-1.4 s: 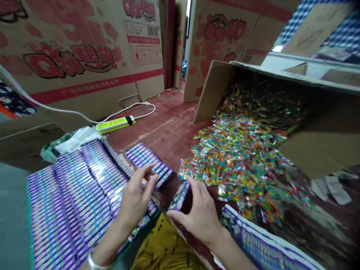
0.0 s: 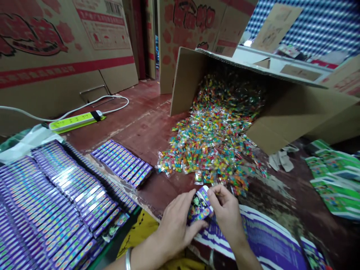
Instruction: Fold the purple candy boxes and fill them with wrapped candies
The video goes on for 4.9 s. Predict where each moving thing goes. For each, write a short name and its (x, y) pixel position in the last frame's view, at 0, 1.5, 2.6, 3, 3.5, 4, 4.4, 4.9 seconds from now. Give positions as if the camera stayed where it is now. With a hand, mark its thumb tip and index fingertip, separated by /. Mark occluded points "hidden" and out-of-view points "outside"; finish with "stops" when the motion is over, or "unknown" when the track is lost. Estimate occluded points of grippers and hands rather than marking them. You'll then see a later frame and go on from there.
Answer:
purple candy box: (201, 205) (185, 212) (175, 211) (165, 217) (170, 198) (182, 198) (183, 197) (187, 209)
clear-wrapped colorful candy: hidden hidden hidden (160, 165) (184, 166) (185, 188) hidden hidden
left hand: (204, 225)/(197, 192) (182, 208)/(183, 197) (173, 201)/(171, 191) (158, 226)/(165, 205) (166, 208)/(170, 194) (179, 206)/(185, 197) (181, 203)/(178, 185) (188, 210)/(183, 191)
right hand: (211, 190)/(211, 200) (192, 199)/(189, 202) (177, 233)/(177, 190) (165, 169)/(161, 167) (183, 163)/(184, 159) (190, 182)/(193, 187) (194, 189)/(187, 183) (195, 195)/(195, 195)

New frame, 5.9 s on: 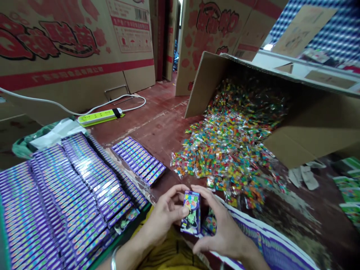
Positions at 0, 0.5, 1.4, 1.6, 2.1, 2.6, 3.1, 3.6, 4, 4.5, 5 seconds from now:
purple candy box: (191, 213) (171, 189) (161, 178) stops
purple candy box: hidden hidden (214, 215) (220, 218) (206, 217) (200, 210) (197, 220) (193, 225) (193, 225) (190, 223) (193, 202)
clear-wrapped colorful candy: hidden hidden hidden hidden hidden hidden hidden hidden (211, 183) (213, 184) (218, 181)
left hand: (192, 211)/(190, 192) (140, 175)/(138, 162) (207, 238)/(208, 207) (215, 241)/(210, 205) (210, 229)/(216, 210) (199, 206)/(200, 201) (199, 221)/(196, 205) (195, 221)/(189, 206) (194, 221)/(194, 199) (190, 207)/(183, 202) (192, 213)/(193, 205)
right hand: (192, 250)/(194, 191) (162, 204)/(177, 166) (225, 201)/(220, 196) (230, 200)/(230, 210) (213, 221)/(208, 209) (205, 207)/(204, 211) (205, 206)/(202, 206) (197, 204)/(202, 206) (198, 200)/(203, 212) (215, 182)/(216, 180) (220, 177)/(222, 174)

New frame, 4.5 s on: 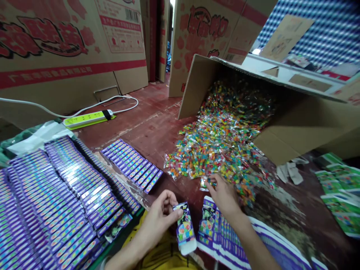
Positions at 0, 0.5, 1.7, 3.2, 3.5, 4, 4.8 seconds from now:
purple candy box: (183, 224) (186, 204) (190, 215) (181, 211) (172, 195) (157, 183) (157, 183)
purple candy box: (208, 221) (208, 221) (208, 221) (208, 221) (208, 221) (208, 221) (213, 209)
left hand: (183, 209)/(176, 204) (185, 215)/(187, 206) (192, 219)/(190, 203) (183, 209)/(180, 192) (147, 182)/(143, 168) (166, 204)/(163, 202) (212, 227)/(206, 195)
right hand: (209, 182)/(210, 180) (212, 177)/(215, 174) (197, 206)/(196, 206) (183, 242)/(187, 191) (165, 211)/(177, 174) (175, 186)/(180, 174) (220, 197)/(215, 204)

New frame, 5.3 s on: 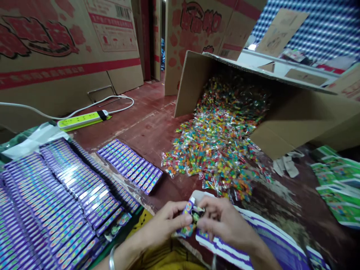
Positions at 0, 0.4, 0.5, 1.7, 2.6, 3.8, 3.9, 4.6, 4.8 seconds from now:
purple candy box: (190, 218) (189, 205) (188, 204) (186, 218) (180, 203) (188, 200) (189, 201) (189, 201) (191, 208)
clear-wrapped colorful candy: hidden hidden hidden hidden (207, 182) (191, 191) (192, 192) hidden hidden
left hand: (196, 221)/(204, 217) (189, 202)/(188, 198) (187, 204)/(179, 185) (185, 216)/(185, 192) (182, 212)/(183, 197) (184, 209)/(189, 196) (184, 209)/(189, 197) (187, 206)/(185, 183) (193, 214)/(190, 196)
right hand: (199, 220)/(199, 216) (195, 202)/(197, 213) (196, 199)/(196, 191) (191, 195)/(196, 200) (210, 187)/(203, 180) (201, 188)/(196, 190) (201, 188)/(199, 192) (203, 197)/(198, 185) (198, 200)/(196, 198)

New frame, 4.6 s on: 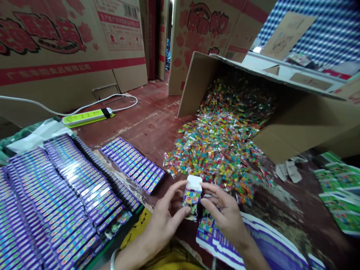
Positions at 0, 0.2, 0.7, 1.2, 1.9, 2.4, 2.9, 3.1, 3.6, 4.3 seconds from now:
purple candy box: (191, 202) (193, 209) (193, 209) (190, 213) (184, 214) (177, 208) (156, 189) (159, 186) stops
purple candy box: (205, 224) (205, 224) (205, 224) (205, 224) (205, 224) (205, 224) (205, 224) (205, 224) (212, 219) (210, 226)
left hand: (189, 207)/(187, 184) (195, 215)/(193, 197) (192, 212)/(188, 196) (188, 216)/(190, 193) (186, 215)/(186, 197) (175, 204)/(175, 185) (143, 186)/(143, 180) (172, 210)/(170, 207) (204, 238)/(203, 209) (210, 247)/(216, 223)
right hand: (205, 198)/(201, 186) (201, 202)/(198, 199) (196, 196)/(200, 195) (197, 198)/(195, 205) (192, 210)/(186, 199) (179, 222)/(182, 182) (143, 201)/(162, 164) (182, 190)/(186, 175) (216, 196)/(217, 202) (214, 234)/(212, 226)

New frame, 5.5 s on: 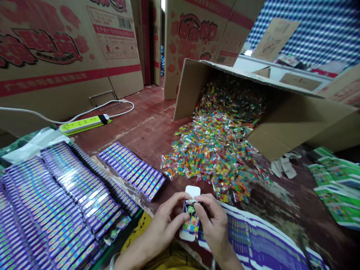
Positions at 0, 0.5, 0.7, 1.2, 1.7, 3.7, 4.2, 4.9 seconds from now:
purple candy box: (191, 218) (186, 220) (186, 220) (182, 211) (184, 200) (192, 206) stops
left hand: (188, 215)/(192, 201) (186, 213)/(181, 201) (185, 215)/(185, 201) (182, 206)/(182, 194) (184, 207)/(181, 194) (190, 214)/(192, 205) (189, 213)/(188, 201) (187, 210)/(182, 185)
right hand: (198, 205)/(195, 202) (192, 204)/(196, 208) (190, 200)/(194, 202) (185, 238)/(188, 196) (226, 196)/(234, 202) unknown

